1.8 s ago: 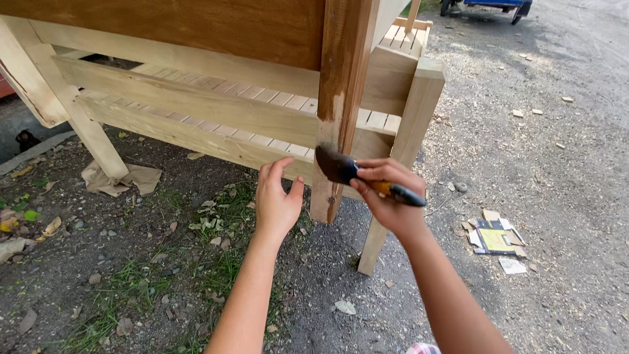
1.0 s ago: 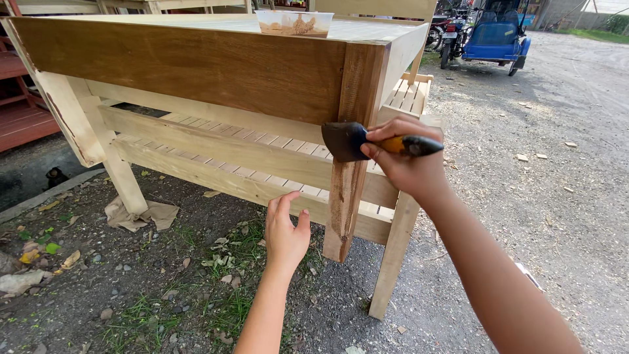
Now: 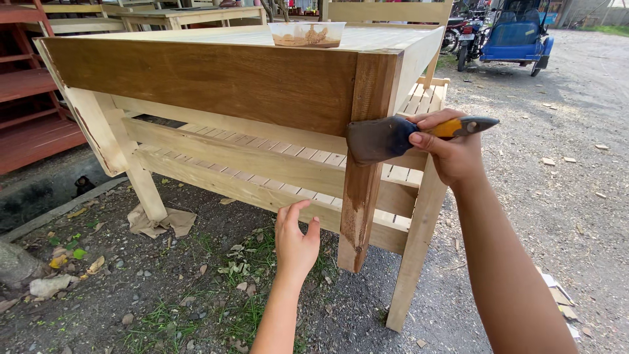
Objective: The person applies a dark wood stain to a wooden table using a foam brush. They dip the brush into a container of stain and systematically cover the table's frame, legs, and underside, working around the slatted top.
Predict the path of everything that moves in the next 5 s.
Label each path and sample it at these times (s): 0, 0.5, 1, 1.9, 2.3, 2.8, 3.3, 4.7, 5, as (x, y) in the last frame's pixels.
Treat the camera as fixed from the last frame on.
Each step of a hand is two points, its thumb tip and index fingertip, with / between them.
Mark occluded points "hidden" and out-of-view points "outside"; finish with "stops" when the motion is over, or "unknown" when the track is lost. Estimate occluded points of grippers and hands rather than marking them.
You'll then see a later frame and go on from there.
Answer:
dark padded brush with yellow and black handle: (409, 133) (384, 175) (463, 33) (372, 198) (377, 222) (389, 223) (376, 239) (384, 236) (371, 255)
left hand: (316, 218)/(308, 203) (322, 213)/(315, 195) (312, 179)/(305, 160) (301, 197)/(292, 179) (313, 221)/(306, 204) (320, 230)/(313, 212) (321, 232)/(313, 215) (367, 243)/(362, 215) (315, 224)/(313, 200)
right hand: (417, 139)/(426, 129) (386, 180)/(392, 174) (460, 33)/(481, 20) (372, 204)/(376, 197) (374, 226)/(381, 220) (389, 231)/(397, 223) (375, 248)/(381, 240) (389, 243)/(408, 240) (375, 261)/(389, 262)

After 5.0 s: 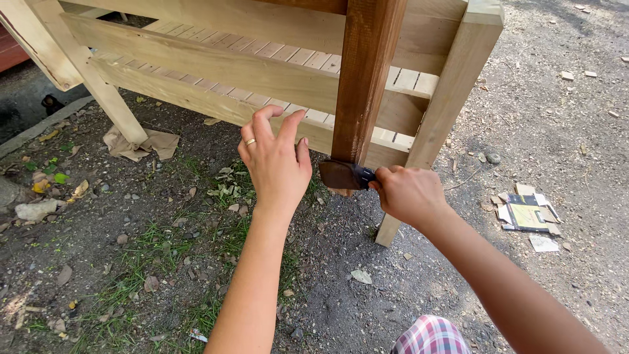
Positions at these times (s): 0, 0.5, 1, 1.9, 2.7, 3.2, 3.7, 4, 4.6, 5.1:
dark padded brush with yellow and black handle: (367, 177) (352, 184) (351, 189) (361, 192) (368, 178) (352, 193) (377, 163) (401, 139) (390, 175) (388, 176)
left hand: (304, 143)/(302, 114) (310, 156)/(306, 128) (315, 159)/(311, 130) (318, 160)/(315, 132) (303, 155)/(298, 128) (310, 150)/(303, 125) (313, 153)/(307, 125) (313, 154)/(308, 128) (318, 156)/(313, 130) (312, 155)/(307, 129)
right hand: (371, 183)/(386, 183) (374, 199)/(374, 197) (369, 200)/(374, 200) (389, 200)/(391, 205) (388, 189)/(397, 189) (371, 199)/(376, 200) (379, 168)/(404, 172) (408, 151)/(423, 154) (397, 170)/(407, 162) (394, 179)/(399, 169)

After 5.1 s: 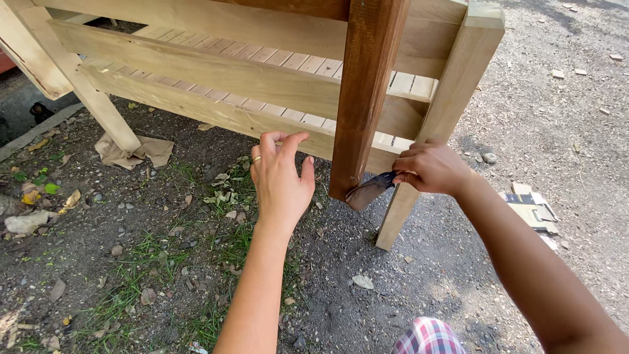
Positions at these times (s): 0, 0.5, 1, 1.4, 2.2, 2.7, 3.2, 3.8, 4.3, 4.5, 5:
dark padded brush with yellow and black handle: (387, 180) (364, 217) (360, 218) (364, 209) (376, 181) (382, 159) outside (388, 120) (363, 203) (370, 220) outside
left hand: (310, 161)/(305, 136) (316, 165)/(311, 139) (308, 164)/(304, 138) (318, 169)/(313, 144) (310, 157)/(303, 132) (310, 150)/(303, 126) (305, 141)/(297, 116) (306, 146)/(298, 121) (301, 152)/(295, 130) (295, 153)/(289, 129) (285, 76)/(278, 43)
right hand: (393, 183)/(398, 173) (361, 215)/(361, 222) (358, 212)/(349, 227) (365, 209)/(359, 224) (376, 187)/(381, 191) (381, 168)/(387, 171) outside (394, 130)/(422, 138) (366, 212)/(384, 214) (374, 227)/(392, 231) (404, 31)/(387, 66)

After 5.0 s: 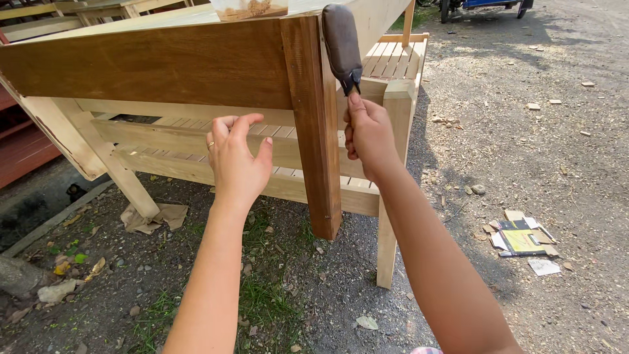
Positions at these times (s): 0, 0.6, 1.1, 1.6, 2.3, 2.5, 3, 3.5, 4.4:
dark padded brush with yellow and black handle: (350, 81) (336, 239) (347, 99) (334, 182) (357, 274) (358, 317) (372, 226) (369, 157) (378, 145)
left hand: (267, 144)/(259, 122) (254, 166)/(246, 145) (277, 109)/(270, 86) (252, 111)/(245, 89) (289, 185)/(287, 171) (313, 190)/(312, 175) (331, 241)/(330, 244) (341, 214)/(342, 211) (337, 200)/(338, 194)
right hand: (353, 102)/(347, 127) (332, 236)/(323, 257) (350, 116)/(338, 135) (327, 191)/(321, 210) (357, 285)/(346, 299) (356, 327)/(352, 345) (367, 246)/(378, 252) (371, 178)/(379, 175) (383, 171)/(389, 163)

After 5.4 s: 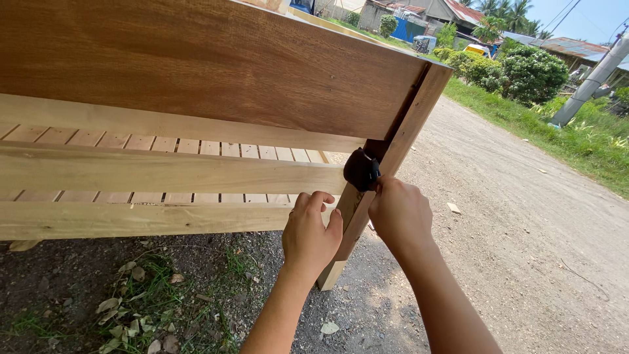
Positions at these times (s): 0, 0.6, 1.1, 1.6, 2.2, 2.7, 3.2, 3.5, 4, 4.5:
dark padded brush with yellow and black handle: (370, 175) (360, 182) (341, 205) (348, 230) (369, 175) (366, 176) (366, 203) (353, 218) (336, 240) (334, 249)
left hand: (338, 213)/(329, 203) (339, 216)/(332, 206) (335, 222)/(328, 213) (331, 227)/(323, 218) (327, 230)/(319, 220) (331, 238)/(325, 231) (330, 243)/(322, 237) (333, 249)/(327, 242) (320, 257)/(314, 251) (323, 271)/(323, 283)
right hand: (381, 188)/(376, 190) (366, 207)/(365, 197) (348, 226)/(354, 220) (370, 249)/(358, 237) (379, 205)/(377, 195) (374, 198)/(373, 194) (382, 228)/(375, 215) (370, 233)/(364, 222) (352, 256)/(349, 247) (349, 270)/(349, 261)

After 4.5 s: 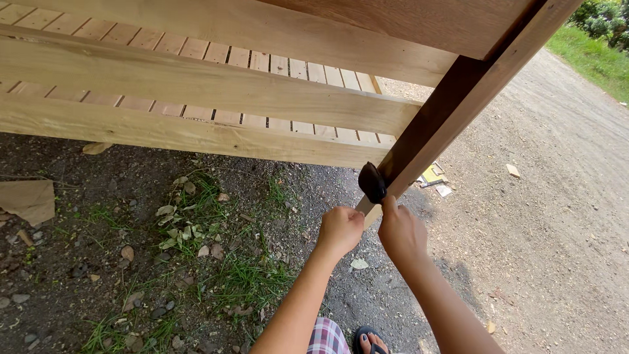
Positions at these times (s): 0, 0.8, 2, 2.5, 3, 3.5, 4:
dark padded brush with yellow and black handle: (377, 192) (368, 193) (368, 208) (363, 205) (359, 204) (373, 187) (350, 215)
left hand: (363, 212)/(360, 223) (368, 203)/(370, 211) (374, 218)/(371, 215) (368, 215)/(368, 222) (365, 210)/(363, 214) (372, 198)/(372, 209) (353, 217)/(356, 232)
right hand: (389, 214)/(391, 206) (396, 222)/(407, 218) (387, 233)/(390, 230) (413, 242)/(409, 244) (420, 244)/(417, 245) (417, 243)/(413, 243) (417, 242)/(413, 242)

